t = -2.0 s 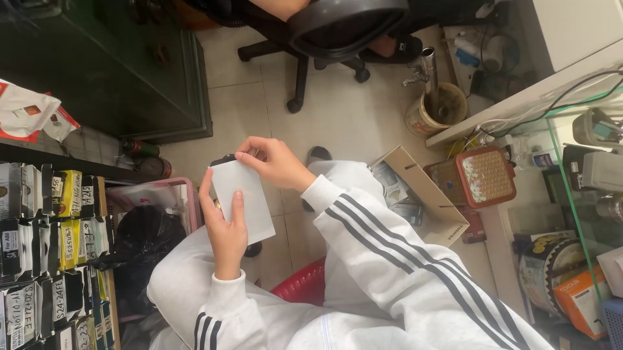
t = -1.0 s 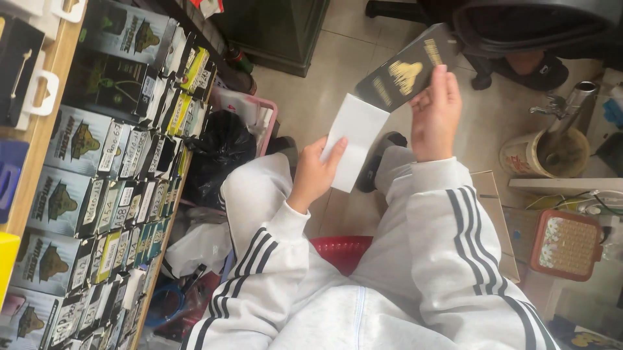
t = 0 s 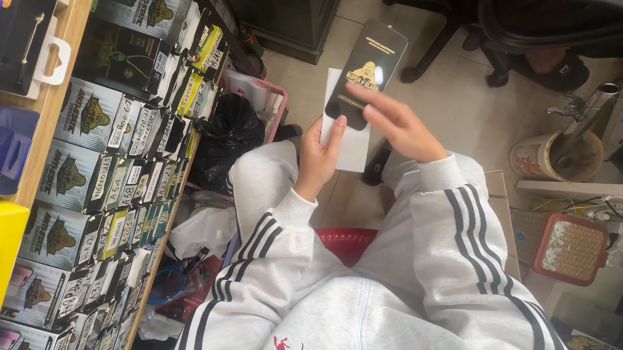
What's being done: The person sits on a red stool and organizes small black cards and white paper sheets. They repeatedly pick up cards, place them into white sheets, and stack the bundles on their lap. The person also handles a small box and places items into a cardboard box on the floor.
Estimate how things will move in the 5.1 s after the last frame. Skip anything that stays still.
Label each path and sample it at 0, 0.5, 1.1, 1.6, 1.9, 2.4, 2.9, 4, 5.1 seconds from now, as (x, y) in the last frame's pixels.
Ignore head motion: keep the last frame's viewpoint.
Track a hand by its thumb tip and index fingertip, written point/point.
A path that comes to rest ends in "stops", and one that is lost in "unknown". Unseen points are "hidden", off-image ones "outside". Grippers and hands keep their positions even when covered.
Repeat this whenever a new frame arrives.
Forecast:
black screen protector card with gold logo: (367, 75) (378, 87) (377, 88) (371, 85) (381, 90) (374, 84) (380, 90) (372, 85) (378, 91)
white paper sleeve: (346, 131) (355, 140) stops
left hand: (341, 118)/(345, 132) (348, 125)/(350, 140) (350, 121)/(350, 140) (348, 116)/(351, 130) (354, 121)/(354, 139) (347, 118)/(350, 131) (353, 127)/(356, 135) (343, 121)/(347, 136) (349, 125)/(352, 137)
right hand: (367, 109)/(348, 87) (401, 83)/(407, 49) (382, 94)/(373, 64) (352, 134)/(332, 114) (389, 87)/(383, 57) (354, 132)/(332, 116) (390, 84)/(393, 48) (361, 118)/(344, 98) (390, 82)/(393, 47)

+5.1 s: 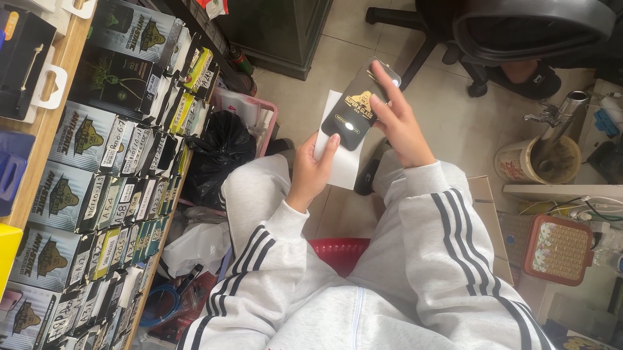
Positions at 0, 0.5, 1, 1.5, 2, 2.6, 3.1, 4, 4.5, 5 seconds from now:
black screen protector card with gold logo: (361, 104) (345, 94) (358, 102) (335, 91) (351, 99) (351, 99) (365, 109) (361, 109) (356, 101) (355, 102)
white paper sleeve: (342, 152) (332, 145) (340, 151) (324, 144) (335, 150) (334, 149) (345, 156) (342, 154) stops
left hand: (335, 136)/(340, 148) (324, 132)/(329, 142) (334, 133)/(337, 148) (317, 127)/(323, 138) (327, 131)/(333, 143) (328, 128)/(331, 144) (342, 136)/(342, 151) (339, 139)/(344, 145) (331, 135)/(334, 148) (333, 128)/(336, 142)
right hand: (372, 96)/(373, 63) (345, 134)/(329, 107) (385, 92)/(392, 58) (344, 142)/(326, 120) (372, 100)/(370, 70) (340, 151)/(320, 127) (382, 92)/(393, 57) (377, 92)/(377, 63) (340, 143)/(320, 126) (360, 113)/(359, 75)

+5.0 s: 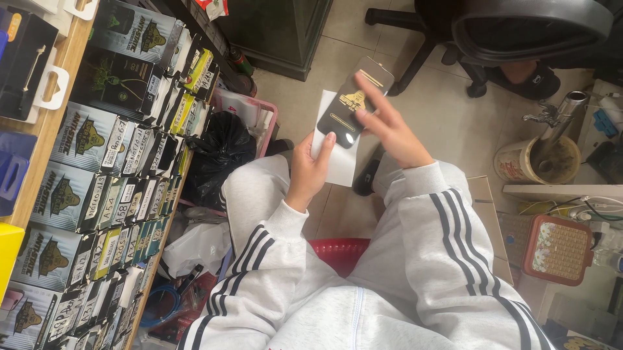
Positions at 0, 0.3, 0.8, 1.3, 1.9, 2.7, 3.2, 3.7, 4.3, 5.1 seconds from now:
black screen protector card with gold logo: (355, 101) (352, 97) (354, 101) (352, 99) (333, 89) (358, 103) (356, 103) (354, 102) (360, 105) (351, 100)
white paper sleeve: (339, 150) (336, 148) (337, 150) (336, 149) (324, 142) (340, 152) (339, 152) (337, 150) (341, 153) (335, 149)
left hand: (333, 127)/(336, 141) (326, 133)/(330, 145) (331, 127)/(335, 141) (329, 127)/(333, 141) (314, 128)/(322, 138) (333, 136)/(338, 146) (333, 128)/(336, 144) (329, 134)/(332, 146) (335, 136)/(337, 151) (329, 126)/(333, 142)
right hand: (360, 112)/(359, 75) (342, 140)/(323, 125) (362, 109)/(363, 72) (362, 108)/(361, 73) (340, 154)/(316, 136) (364, 107)/(364, 71) (352, 121)/(342, 94) (341, 143)/(325, 111) (373, 94)/(387, 58) (370, 104)/(378, 66)

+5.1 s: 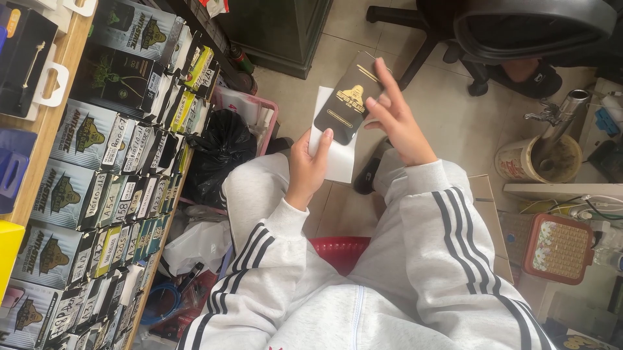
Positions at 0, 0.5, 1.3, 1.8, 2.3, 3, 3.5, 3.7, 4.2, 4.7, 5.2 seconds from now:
black screen protector card with gold logo: (351, 98) (336, 87) (355, 97) (358, 99) (364, 102) (393, 83) (391, 85) (385, 84) (378, 94) (367, 101) (354, 105)
white paper sleeve: (336, 148) (326, 142) (337, 147) (339, 148) (349, 153) (343, 142) (343, 144) (347, 142) (345, 154) (345, 156) (340, 156)
left hand: (330, 124)/(334, 140) (317, 124)/(323, 137) (329, 130)/(332, 145) (333, 129)/(336, 144) (349, 136)/(349, 147) (333, 132)/(324, 154) (333, 134)/(324, 156) (336, 132)/(319, 155) (334, 140)/(339, 142) (336, 137)/(341, 136) (329, 136)/(334, 136)
right hand: (370, 102)/(379, 64) (346, 142)/(327, 137) (342, 143)/(321, 122) (384, 92)/(399, 64) (367, 98)/(366, 83) (406, 79)/(408, 68) (408, 80)/(412, 67) (398, 82)/(398, 67) (387, 89)/(386, 72) (384, 98)/(392, 68) (373, 101)/(368, 92)

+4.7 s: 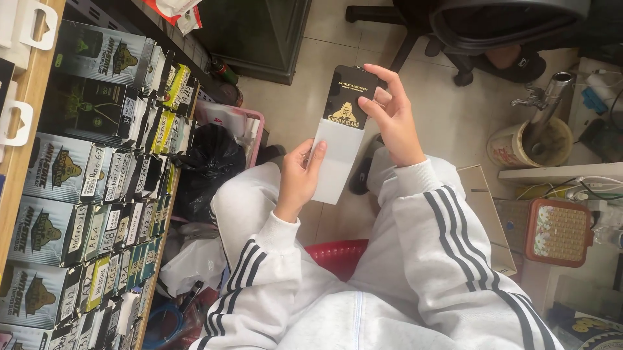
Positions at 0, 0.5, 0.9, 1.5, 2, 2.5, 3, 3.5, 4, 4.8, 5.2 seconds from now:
black screen protector card with gold logo: (349, 105) (336, 110) (328, 117) hidden hidden hidden hidden hidden hidden hidden hidden
white paper sleeve: (334, 161) (329, 162) (325, 160) (329, 158) (417, 125) (459, 245) (430, 249) (428, 250) (436, 256) hidden hidden
stack of white paper sleeves: hidden hidden hidden hidden hidden (440, 257) (440, 257) (436, 256) (445, 255) (482, 193) (357, 178)
left hand: (322, 143)/(328, 142) (315, 143)/(321, 142) (314, 141)/(321, 140) (319, 140)/(326, 139) (321, 145)/(326, 140) (355, 164)/(350, 153) (357, 164)/(351, 153) (358, 162)/(351, 151) (357, 163)/(353, 151) (375, 180)/(375, 144) (317, 157)/(310, 118)
right hand: (366, 101)/(371, 70) (354, 105)/(349, 96) (342, 115)/(341, 120) (335, 129)/(329, 124) (454, 115)/(460, 112) (470, 254)/(482, 246) (439, 262)/(447, 256) (431, 257)/(443, 258) (441, 258)/(449, 254) (444, 214)/(441, 199) (357, 182)/(339, 181)

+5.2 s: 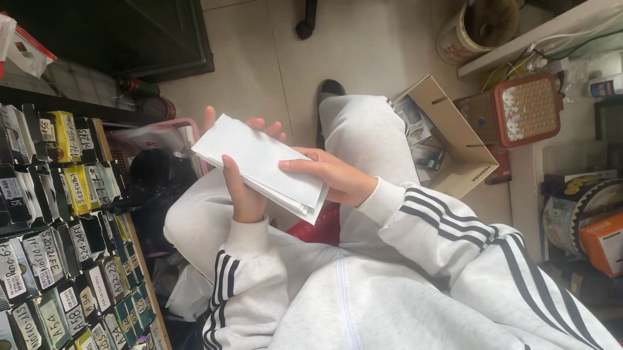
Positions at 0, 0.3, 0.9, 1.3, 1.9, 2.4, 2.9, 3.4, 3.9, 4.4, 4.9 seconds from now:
stack of white paper sleeves: (261, 167) (258, 154) (289, 169) (337, 199) (266, 149) (274, 146) (269, 150) (263, 163) (255, 208) (263, 175) (271, 155)
white paper sleeve: hidden hidden hidden hidden hidden hidden (433, 141) (385, 130) (315, 187) hidden hidden
left hand: (222, 158)/(206, 114) (224, 142)/(215, 129) (204, 144)/(244, 122) (333, 204)/(355, 180) (242, 141)/(266, 130) (253, 138)/(271, 119) (254, 140)/(272, 121) (268, 141)/(285, 129) (308, 167)/(347, 161) (266, 143)/(305, 123) (260, 137)/(290, 126)
right hand: (282, 162)/(271, 165) (297, 135)/(283, 137) (301, 157)/(298, 125) (336, 187)/(314, 163) (405, 120)/(407, 117) (397, 170)/(401, 163) (451, 134)/(449, 127) (430, 103)/(421, 96) (321, 150)/(317, 141) (409, 85)/(406, 82) (418, 167)/(429, 152)

